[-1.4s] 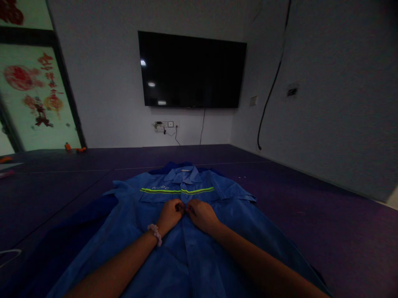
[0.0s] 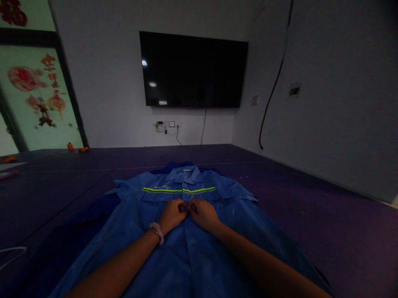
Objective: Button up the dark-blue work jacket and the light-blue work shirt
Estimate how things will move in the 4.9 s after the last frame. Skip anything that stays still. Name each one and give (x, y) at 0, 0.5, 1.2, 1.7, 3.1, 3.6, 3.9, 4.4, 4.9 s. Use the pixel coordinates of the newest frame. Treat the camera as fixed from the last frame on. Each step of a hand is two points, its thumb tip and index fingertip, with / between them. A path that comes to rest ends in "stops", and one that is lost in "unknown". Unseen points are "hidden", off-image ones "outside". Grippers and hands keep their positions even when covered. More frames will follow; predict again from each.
left hand: (187, 212)/(189, 211) (186, 215)/(189, 208) (185, 212)/(189, 209) (185, 211)/(188, 211) (186, 214)/(188, 207) (196, 243)/(191, 226) (188, 245)/(191, 234) (193, 258)/(195, 244) (195, 255)/(196, 249)
right hand: (190, 210)/(189, 209) (190, 208)/(188, 211) (190, 208)/(189, 210) (188, 208)/(189, 210) (189, 210)/(188, 209) (188, 211)/(186, 207) (193, 231)/(197, 244) (200, 248)/(203, 255) (203, 242)/(209, 249)

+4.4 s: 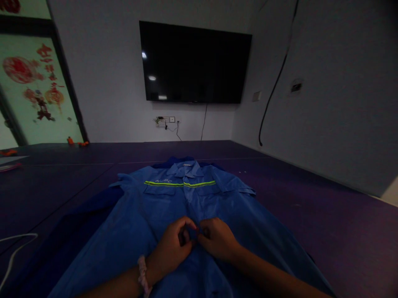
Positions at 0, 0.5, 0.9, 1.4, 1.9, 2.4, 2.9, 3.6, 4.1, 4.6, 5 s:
left hand: (194, 244)/(196, 232) (196, 241)/(197, 237) (194, 236)/(196, 236) (195, 228)/(193, 231) (195, 230)/(196, 232) (192, 228)/(193, 226) (194, 229)/(195, 227) (194, 228)/(195, 228) (192, 229)/(195, 226) (192, 228)/(195, 227) (193, 225)/(195, 228)
right hand: (200, 235)/(204, 242) (204, 230)/(210, 237) (204, 231)/(207, 235) (203, 230)/(207, 234) (201, 228)/(204, 233) (200, 229)/(199, 232) (201, 229)/(202, 232) (196, 228)/(200, 234) (200, 229)/(197, 231) stops

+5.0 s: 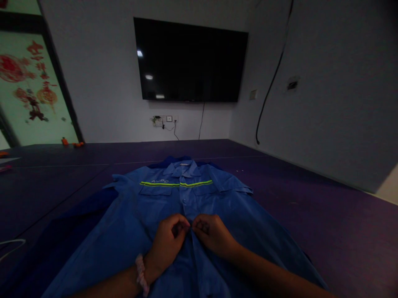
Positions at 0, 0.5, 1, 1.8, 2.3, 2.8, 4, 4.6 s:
left hand: (188, 226)/(190, 229) (185, 227)/(190, 232) (187, 226)/(190, 225) (188, 231)/(192, 218) (186, 232)/(193, 219) (191, 226)/(197, 221) (185, 232)/(194, 218) (185, 231)/(193, 218)

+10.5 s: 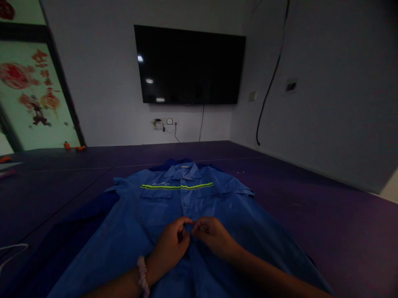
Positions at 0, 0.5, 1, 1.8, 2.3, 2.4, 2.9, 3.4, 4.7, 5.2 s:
light-blue work shirt: (187, 223) (186, 222) (186, 223) (186, 223) (186, 223) (186, 223) (187, 223) (186, 223) (187, 224) (189, 238)
left hand: (187, 235)/(194, 224) (190, 240)/(195, 225) (190, 243)/(196, 225) (187, 241)/(194, 224) (186, 236)/(194, 225) (186, 236)/(194, 225) (186, 236)/(194, 224) (186, 235)/(194, 224) (187, 233)/(194, 222) (189, 271)/(194, 262)
right hand: (193, 233)/(192, 236) (194, 235)/(194, 238) (192, 233)/(193, 236) (193, 234)/(193, 236) (193, 235)/(193, 237) (193, 235)/(193, 236) (193, 235)/(193, 236) (192, 237)/(192, 237) (196, 242)/(191, 235) (198, 255)/(206, 260)

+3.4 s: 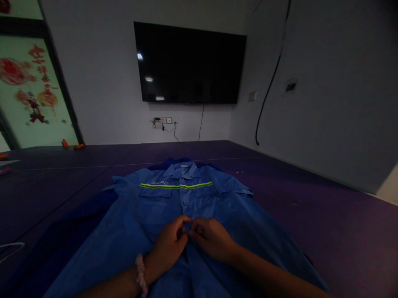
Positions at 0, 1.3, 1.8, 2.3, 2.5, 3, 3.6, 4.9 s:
light-blue work shirt: (185, 222) (186, 223) (188, 236) (187, 240) (185, 247) (186, 249) (187, 250) (190, 254)
left hand: (185, 234)/(193, 223) (186, 232)/(193, 221) (188, 270)/(193, 260) outside/(204, 292) outside/(209, 288) (203, 287)/(209, 297) outside outside
right hand: (191, 235)/(191, 235) (194, 241)/(189, 234) (197, 254)/(204, 259) outside (215, 297)/(217, 287) (212, 289)/(222, 292) (211, 276)/(225, 286) (208, 276)/(215, 297)

